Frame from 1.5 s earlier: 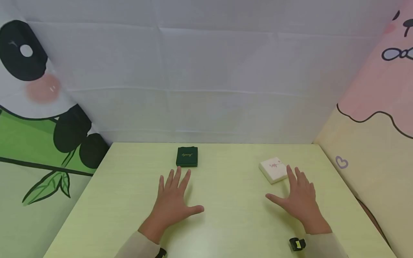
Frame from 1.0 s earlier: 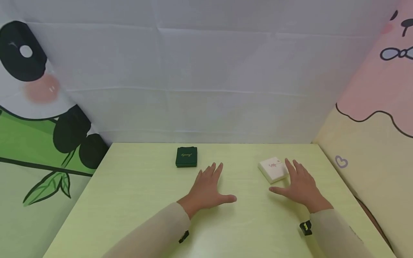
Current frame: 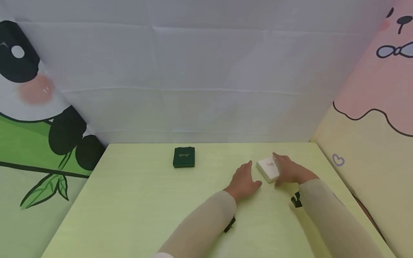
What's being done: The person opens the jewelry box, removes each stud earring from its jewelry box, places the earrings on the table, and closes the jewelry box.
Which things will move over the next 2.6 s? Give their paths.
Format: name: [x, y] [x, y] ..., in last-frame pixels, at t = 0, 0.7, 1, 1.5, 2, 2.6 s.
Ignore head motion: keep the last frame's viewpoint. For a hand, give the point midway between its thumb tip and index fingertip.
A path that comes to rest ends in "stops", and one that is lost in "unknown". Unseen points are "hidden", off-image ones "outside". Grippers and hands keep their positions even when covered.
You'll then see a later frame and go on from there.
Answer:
white jewelry box lid with flower print: [268, 168] [267, 168] [265, 168] [261, 168] [251, 167] [234, 172]
white jewelry box base with black insert: [268, 173] [267, 173] [265, 173] [261, 173] [251, 172] [234, 177]
left hand: [250, 170] [254, 171] [256, 172] [252, 171] [240, 167] [224, 173]
right hand: [268, 168] [266, 167] [263, 168] [257, 171] [247, 169] [230, 174]

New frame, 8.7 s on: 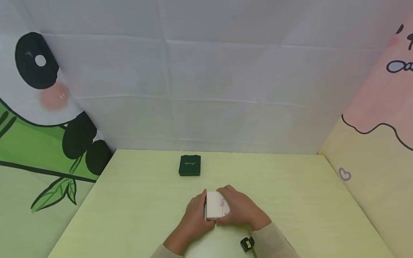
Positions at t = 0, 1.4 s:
white jewelry box lid with flower print: [218, 204] [225, 189]
white jewelry box base with black insert: [217, 208] [224, 198]
left hand: [204, 204] [211, 193]
right hand: [210, 206] [218, 191]

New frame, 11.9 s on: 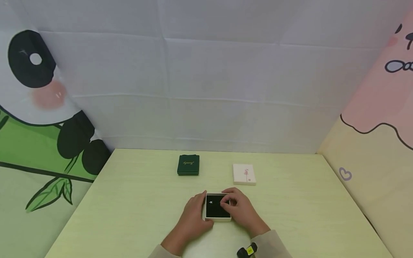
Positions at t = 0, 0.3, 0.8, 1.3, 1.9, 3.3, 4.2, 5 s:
small silver stud earring: [221, 202] [225, 200] [235, 193] [246, 188] [250, 188] [251, 190] hidden [251, 199]
right hand: [215, 204] [220, 201] [230, 194] [240, 189] [245, 188] [245, 189] [234, 188] [214, 195]

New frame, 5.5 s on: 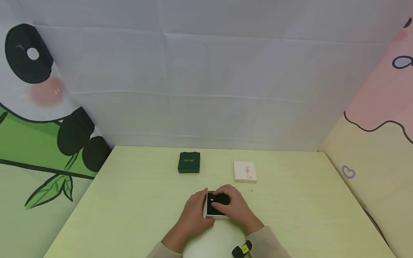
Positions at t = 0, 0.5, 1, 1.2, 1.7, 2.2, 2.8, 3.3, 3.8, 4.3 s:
small silver stud earring: [212, 200] [212, 200] [212, 200] [212, 200] [211, 201] [212, 199] [213, 198] [214, 196] [221, 193] [234, 186]
right hand: [207, 198] [205, 198] [204, 199] [204, 199] [206, 201] [207, 199] [208, 198] [210, 197] [216, 194] [229, 188]

